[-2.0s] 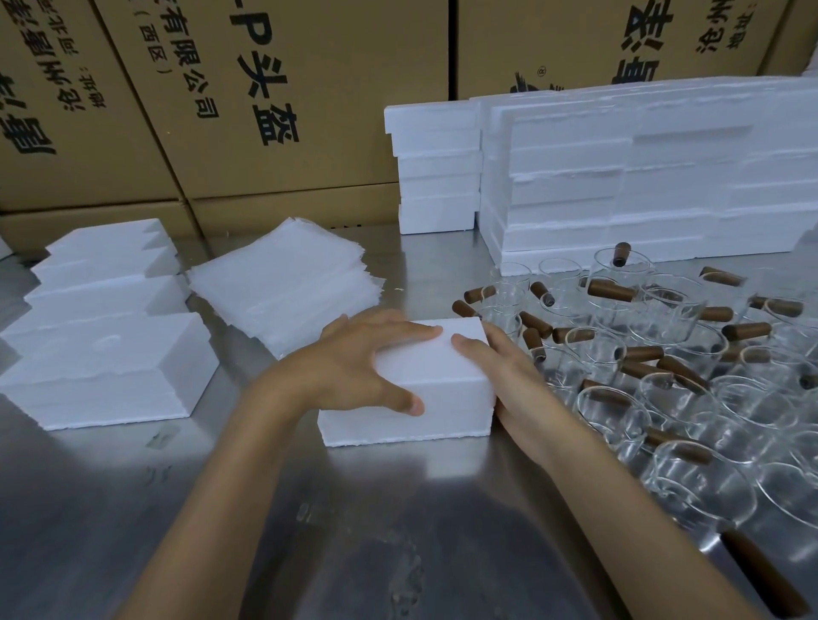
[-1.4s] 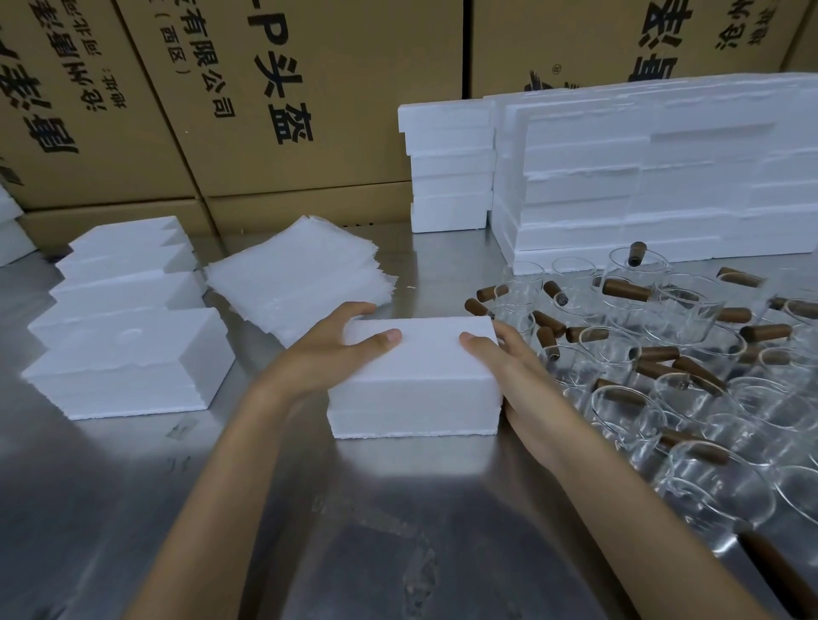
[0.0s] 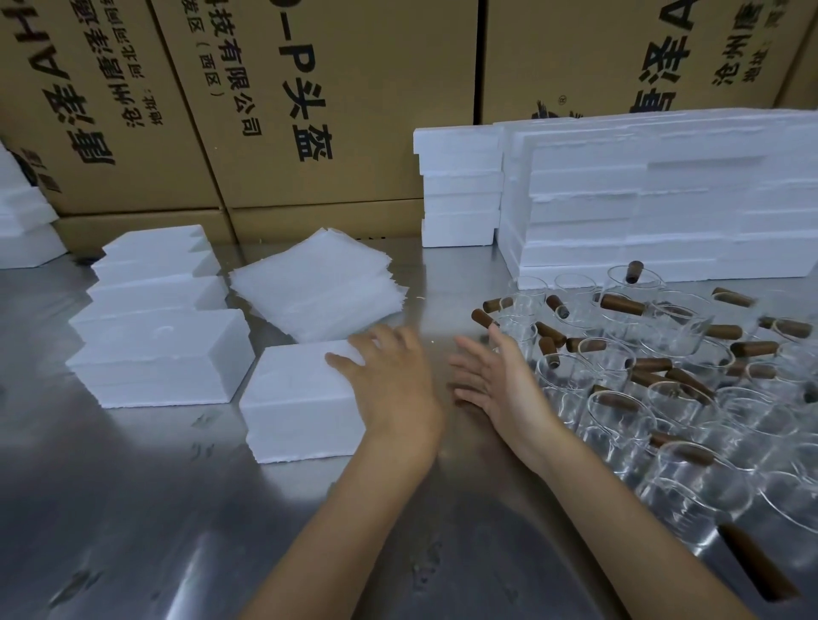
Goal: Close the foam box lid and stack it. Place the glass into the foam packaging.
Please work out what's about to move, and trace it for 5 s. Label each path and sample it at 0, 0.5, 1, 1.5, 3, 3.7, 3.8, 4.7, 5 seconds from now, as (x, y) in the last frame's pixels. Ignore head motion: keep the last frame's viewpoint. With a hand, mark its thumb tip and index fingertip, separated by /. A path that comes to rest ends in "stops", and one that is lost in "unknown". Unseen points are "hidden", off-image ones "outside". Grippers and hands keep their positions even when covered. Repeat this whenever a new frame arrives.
white foam box with lid: (313, 400) (198, 430) (174, 396) (164, 370) (162, 358) (178, 357) stops
white foam lid: (588, 162) (588, 162) (588, 162) (588, 162) (588, 162) (588, 162) (588, 162) (578, 138) (521, 158)
white foam box base: (585, 207) (585, 207) (585, 207) (585, 207) (585, 207) (585, 207) (585, 207) (585, 170) (532, 201)
left hand: (409, 390)/(390, 332) (307, 397)/(286, 346) (277, 384)/(259, 340) (259, 364)/(244, 318) (270, 331)/(257, 300) (523, 225)/(502, 208) (536, 206)/(509, 185) (533, 185)/(509, 156) (477, 196)/(464, 183)
right hand: (488, 329)/(452, 336) (484, 335)/(452, 344) (481, 340)/(450, 347) (475, 343)/(447, 352) (475, 345)/(447, 357) (599, 209)/(593, 200) (629, 195)/(645, 178) (626, 175)/(635, 142) (589, 201)/(603, 162)

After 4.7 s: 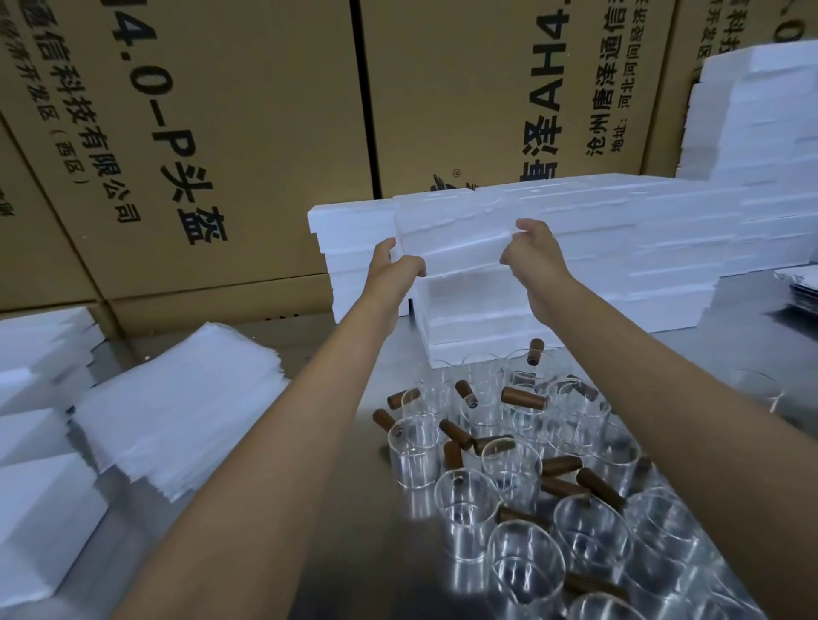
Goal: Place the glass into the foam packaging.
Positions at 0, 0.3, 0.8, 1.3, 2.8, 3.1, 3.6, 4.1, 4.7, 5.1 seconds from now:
white foam lid: (458, 222) (393, 253) (261, 498) (135, 586) outside stops
white foam box base: (465, 258) (402, 306) (237, 608) (256, 607) outside stops
glass cup with wooden handle: (415, 451) (415, 451) (415, 451) (415, 451) (414, 455) (408, 448) (273, 433) (308, 449) (291, 456) (314, 453)
left hand: (421, 271)/(396, 240) (351, 296)/(342, 279) (180, 480)/(174, 500) (40, 542)/(50, 555) (431, 456)/(409, 408) (428, 439)/(404, 402) (241, 415)/(254, 376) (278, 443)/(283, 416) (310, 482)/(281, 421) (319, 481)/(252, 402)
right hand: (510, 257)/(515, 222) (472, 291)/(483, 247) (364, 519)/(352, 478) (357, 547)/(351, 507) (426, 512)/(420, 453) (426, 508)/(415, 459) (303, 426)/(289, 425) (286, 483)/(310, 439) (315, 462)/(281, 465) (296, 474)/(329, 444)

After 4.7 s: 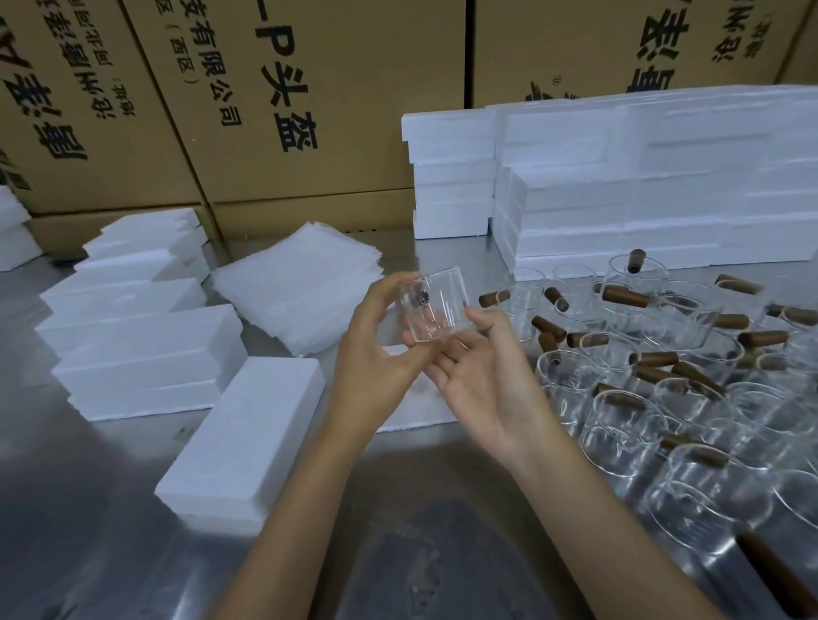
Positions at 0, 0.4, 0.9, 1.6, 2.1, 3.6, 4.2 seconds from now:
glass cup with wooden handle: (435, 304) (451, 306) (431, 315) (438, 317) (438, 308) (481, 286) (509, 275)
bubble wrap bag: (299, 281) (299, 281) (299, 281) (299, 281) (299, 281) (318, 282) (362, 275)
left hand: (441, 334)/(421, 279) (449, 333)/(395, 262) (444, 344)/(424, 287) (448, 348)/(424, 288) (444, 344)/(417, 286) (316, 253)/(315, 237) (349, 264)/(356, 273)
right hand: (456, 309)/(425, 311) (438, 320)/(457, 306) (444, 323)/(436, 313) (497, 282)/(484, 304) (483, 306)/(479, 303) (482, 311)/(469, 329) (509, 300)/(492, 313)

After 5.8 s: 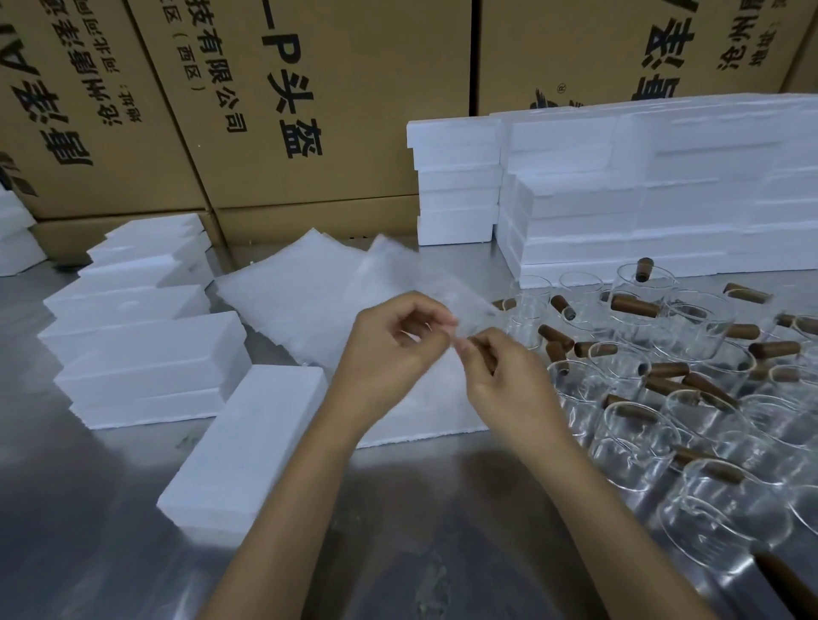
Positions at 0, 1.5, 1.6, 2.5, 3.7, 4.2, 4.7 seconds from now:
glass cup with wooden handle: (476, 320) (432, 321) (425, 322) (416, 339) (425, 435) stops
bubble wrap bag: (415, 300) (496, 372) (488, 358) (456, 270) (425, 405) (422, 438) (421, 438)
left hand: (446, 331)/(452, 325) (456, 315)/(430, 283) (441, 303)/(424, 288) (422, 343)/(415, 299) (443, 417)/(451, 400) (426, 410)/(422, 408) (416, 403)/(421, 404)

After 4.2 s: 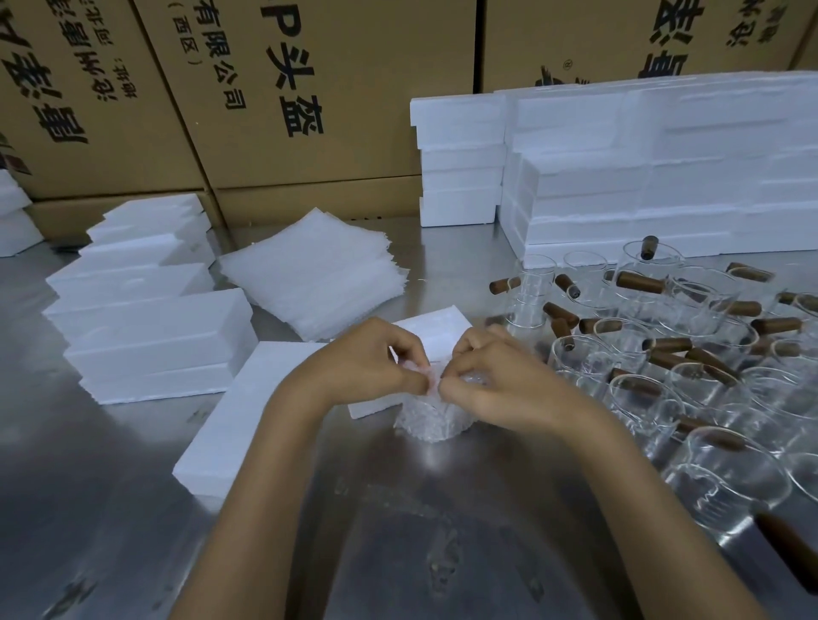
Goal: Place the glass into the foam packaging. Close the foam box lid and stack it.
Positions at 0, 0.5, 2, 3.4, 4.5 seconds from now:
white foam lid: (240, 415) (240, 415) (240, 415) (288, 423) (461, 366)
white foam box base: (422, 345) (422, 345) (422, 345) (434, 397) (434, 423)
glass cup with wooden handle: (433, 407) (432, 407) (425, 362) (429, 357) hidden
bubble wrap bag: (433, 407) (432, 407) (434, 362) (439, 359) hidden
left hand: (435, 383)/(430, 381) (424, 377)/(430, 377) (435, 411)/(437, 337) (337, 390)/(296, 341) (460, 377)/(472, 308)
right hand: (431, 381)/(434, 397) (429, 391)/(433, 399) (456, 359)/(460, 353) (444, 404)/(450, 319) (524, 282)/(494, 291)

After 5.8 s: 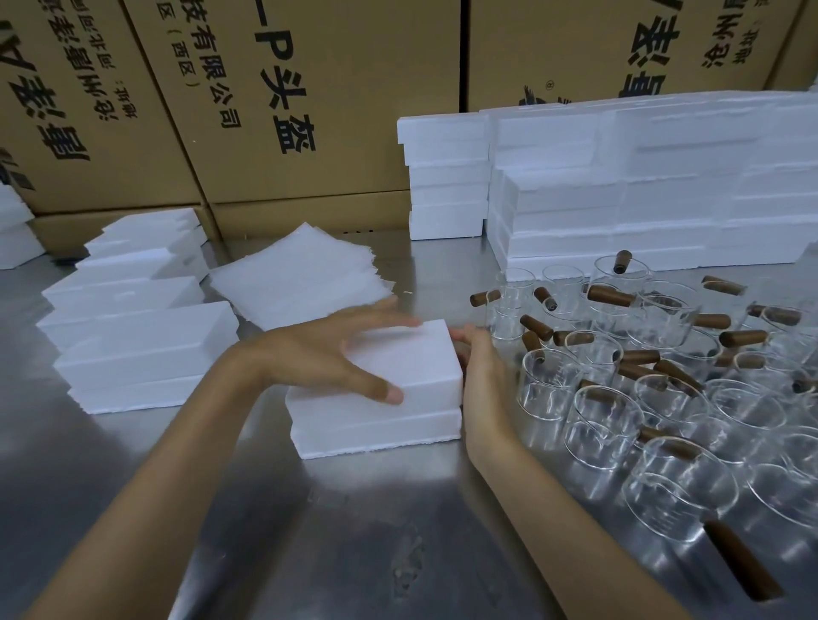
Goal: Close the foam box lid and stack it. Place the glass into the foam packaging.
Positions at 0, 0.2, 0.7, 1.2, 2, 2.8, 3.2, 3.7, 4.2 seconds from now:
white foam lid: (376, 373) (376, 373) (364, 381) (363, 379) (337, 387) (151, 428) (94, 417) (84, 419) (101, 410)
white foam box base: (380, 431) (379, 431) (369, 437) (368, 435) (327, 444) (160, 486) (92, 473) (85, 475) (103, 472)
left hand: (405, 390)/(423, 320) (349, 334)/(323, 299) (326, 342)/(308, 328) (327, 345)/(307, 338) (448, 388)/(415, 350) (276, 412)/(253, 356) (222, 427)/(188, 372) (213, 417)/(179, 361) (417, 371)/(408, 325)
right hand: (461, 332)/(434, 335) (442, 336)/(423, 348) (432, 350)/(431, 353) (430, 336)/(427, 342) (454, 322)/(412, 337) (449, 346)/(419, 354) (444, 351)/(417, 359) (447, 355)/(421, 361) (434, 352)/(421, 351)

